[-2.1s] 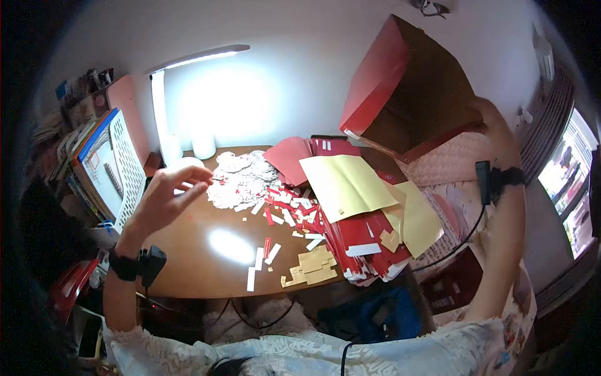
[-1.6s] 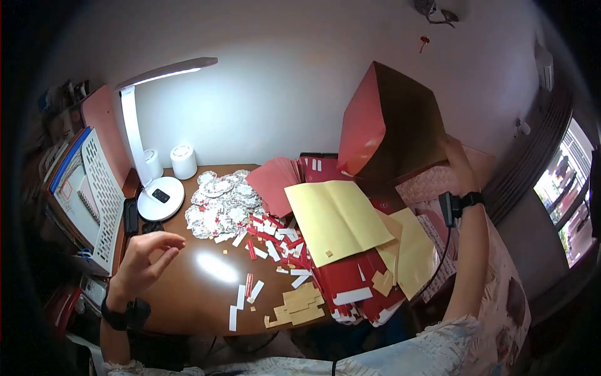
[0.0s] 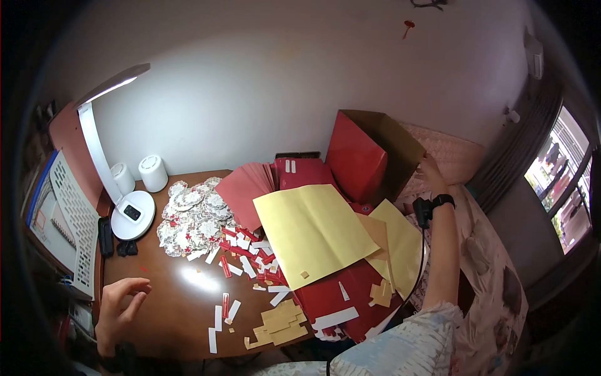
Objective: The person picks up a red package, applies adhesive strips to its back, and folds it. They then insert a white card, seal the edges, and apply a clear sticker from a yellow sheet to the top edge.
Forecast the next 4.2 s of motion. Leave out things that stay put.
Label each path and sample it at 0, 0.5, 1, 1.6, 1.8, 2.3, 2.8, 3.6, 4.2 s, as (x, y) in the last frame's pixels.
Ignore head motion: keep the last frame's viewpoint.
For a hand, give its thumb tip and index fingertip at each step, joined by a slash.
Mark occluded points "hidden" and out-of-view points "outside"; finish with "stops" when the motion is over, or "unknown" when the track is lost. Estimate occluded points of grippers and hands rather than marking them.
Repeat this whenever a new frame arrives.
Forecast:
red money wallets package: (325, 296) (325, 296) (325, 296) (325, 296) (325, 296) (325, 296) (325, 296) (328, 299) (213, 267)
small bunch of white and red paper strips: (224, 316) (224, 316) (224, 316) (224, 316) (224, 316) (250, 294) (265, 292) hidden hidden
left hand: (142, 295)/(144, 283) (143, 297)/(145, 287) (151, 303)/(152, 288) outside outside (161, 301)/(161, 285) (187, 260)/(187, 250) (312, 294)/(311, 293) (167, 281)/(180, 256)
right hand: (417, 152)/(418, 152) (410, 169)/(417, 161) (381, 173)/(384, 173) (329, 305)/(307, 284) (265, 363)/(247, 337) (222, 338)/(225, 299) (231, 324)/(234, 291) (338, 297)/(341, 263) (342, 289)/(339, 263)

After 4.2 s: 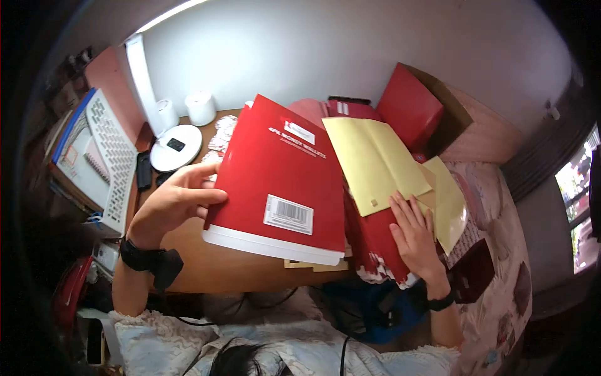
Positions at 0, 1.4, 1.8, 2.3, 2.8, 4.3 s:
red money wallets package: (280, 180) (207, 208) (226, 220) (233, 222) stops
left hand: (226, 194)/(241, 171) (176, 224)/(183, 216) (199, 242)/(202, 232) (218, 283)/(218, 268) (216, 270)/(214, 268) (211, 278)/(209, 268)
right hand: (392, 225)/(391, 199) (275, 246)/(298, 198) (271, 273)/(258, 259) (263, 275)/(256, 267) (258, 271)/(257, 264) (267, 277)/(265, 267)

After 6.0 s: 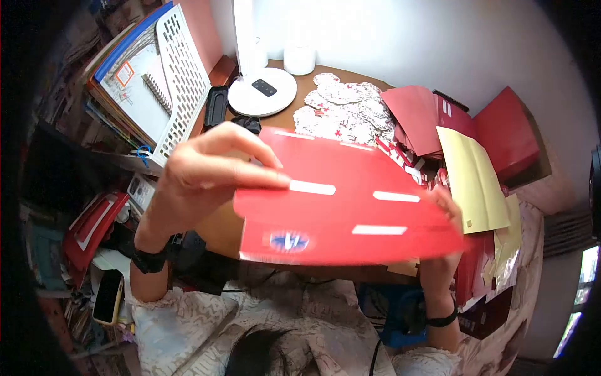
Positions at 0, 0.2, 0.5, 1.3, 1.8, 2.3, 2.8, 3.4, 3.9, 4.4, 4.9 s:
red money wallets package: (343, 202) (327, 213) (320, 218) stops
left hand: (259, 196)/(278, 185) (258, 221)/(277, 219) (262, 236)/(275, 229) (277, 263)/(285, 251) (285, 251)/(291, 242) (289, 250)/(285, 241) (297, 266)/(304, 256) (279, 256)/(281, 249) (280, 254)/(282, 247) (277, 258)/(281, 251) (291, 260)/(288, 251)
right hand: (421, 225)/(433, 192) (392, 247)/(389, 231) (376, 265)/(367, 249) (343, 276)/(338, 258) (341, 258)/(338, 250) (341, 259)/(339, 253) (336, 273)/(335, 263) (338, 270)/(342, 262) (343, 267)/(346, 261) stops

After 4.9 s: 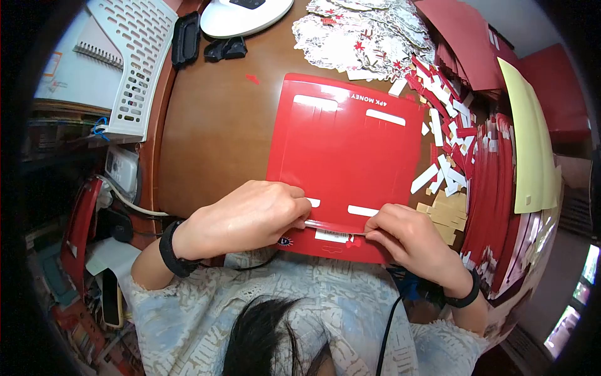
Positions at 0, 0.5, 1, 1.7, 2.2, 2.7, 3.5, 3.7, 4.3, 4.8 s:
red money wallets package: (342, 165) (342, 167) (342, 168) (343, 169) (340, 174) (341, 174) (334, 203) (331, 201) (342, 202) (346, 204)
left hand: (298, 231)/(293, 219) (298, 231)/(291, 220) (291, 236)/(295, 219) (295, 242)/(293, 224) (275, 127)/(273, 104) (241, 137)/(249, 125) (316, 171)/(328, 134) (314, 170)/(321, 128) (307, 173)/(317, 136) (314, 181)/(327, 167)
right hand: (370, 237)/(374, 231) (369, 238)/(373, 231) (368, 245)/(373, 237) (371, 249)/(374, 236) (405, 207)/(425, 159) (426, 189)/(429, 151) (400, 182)/(410, 138) (361, 262)/(364, 220) (390, 207)/(396, 164) (380, 195)/(384, 173)

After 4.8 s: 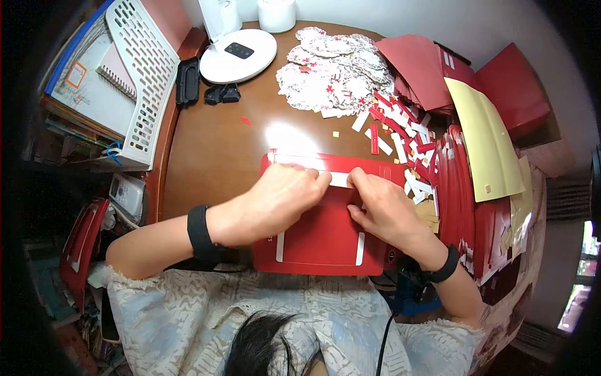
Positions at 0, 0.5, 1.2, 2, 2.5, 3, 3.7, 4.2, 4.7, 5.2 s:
red money wallets package: (328, 216) (330, 213) (331, 213) (330, 211) (329, 213) (327, 213) (321, 191) (320, 195) (325, 195) (326, 195)
left hand: (300, 200)/(310, 188) (300, 230)/(307, 208) (300, 247)/(312, 221) (306, 236)/(311, 222) (306, 223)/(309, 213) (295, 216)/(303, 209) (289, 186)/(303, 165) (271, 210)/(284, 194) (288, 204)/(296, 192) (291, 218)/(303, 206)
right hand: (355, 207)/(356, 188) (349, 224)/(348, 218) (352, 246)/(343, 223) (346, 235)/(344, 225) (352, 224)/(343, 210) (351, 225)/(344, 211) (361, 232)/(358, 215) (345, 242)/(341, 218) (337, 247)/(339, 215) (343, 219)/(343, 208)

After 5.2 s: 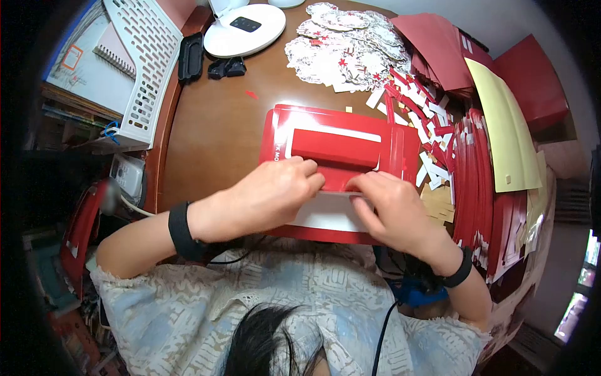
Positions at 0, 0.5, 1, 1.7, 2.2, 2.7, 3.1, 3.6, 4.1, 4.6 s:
left hand: (298, 199)/(311, 186) (311, 181)/(312, 165) (315, 166)/(314, 157) (310, 172)/(316, 165) (305, 176)/(318, 166) (300, 182)/(311, 168) (298, 186)/(309, 171) (302, 216)/(320, 192) (312, 211)/(327, 169) (270, 121)/(269, 101)
right hand: (355, 201)/(355, 190) (357, 182)/(361, 169) (365, 174)/(367, 171) (360, 180)/(360, 174) (359, 177)/(358, 173) (360, 183)/(358, 179) (357, 186)/(358, 185) (357, 223)/(351, 197) (400, 197)/(414, 168) (399, 194)/(398, 172)

